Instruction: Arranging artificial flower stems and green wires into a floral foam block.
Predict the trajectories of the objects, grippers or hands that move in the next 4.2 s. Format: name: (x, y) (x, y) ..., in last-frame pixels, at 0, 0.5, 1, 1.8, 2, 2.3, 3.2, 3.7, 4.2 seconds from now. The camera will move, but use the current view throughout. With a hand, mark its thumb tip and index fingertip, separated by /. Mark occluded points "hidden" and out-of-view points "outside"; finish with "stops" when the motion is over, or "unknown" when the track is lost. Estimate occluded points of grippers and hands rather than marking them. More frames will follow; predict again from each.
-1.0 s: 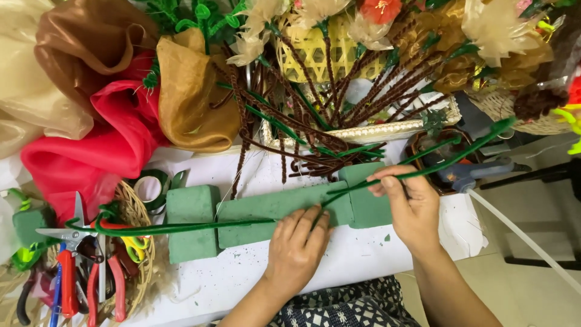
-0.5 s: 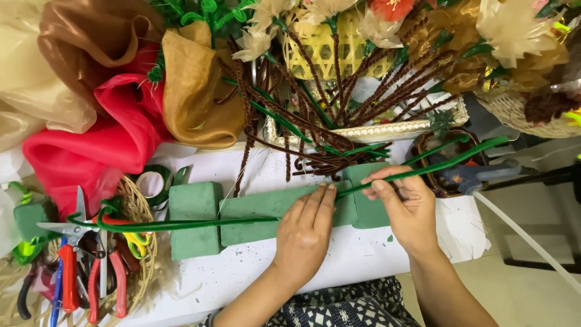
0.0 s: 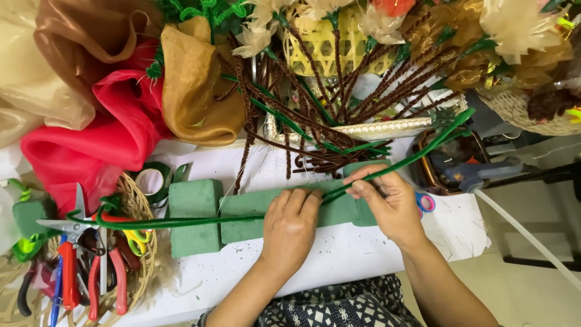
left hand: (312, 204)/(318, 193) (323, 197)/(319, 198) (319, 198)/(317, 199) (321, 196)/(316, 198) (318, 201)/(313, 197) (317, 201)/(312, 199) (316, 197)/(312, 200) stops

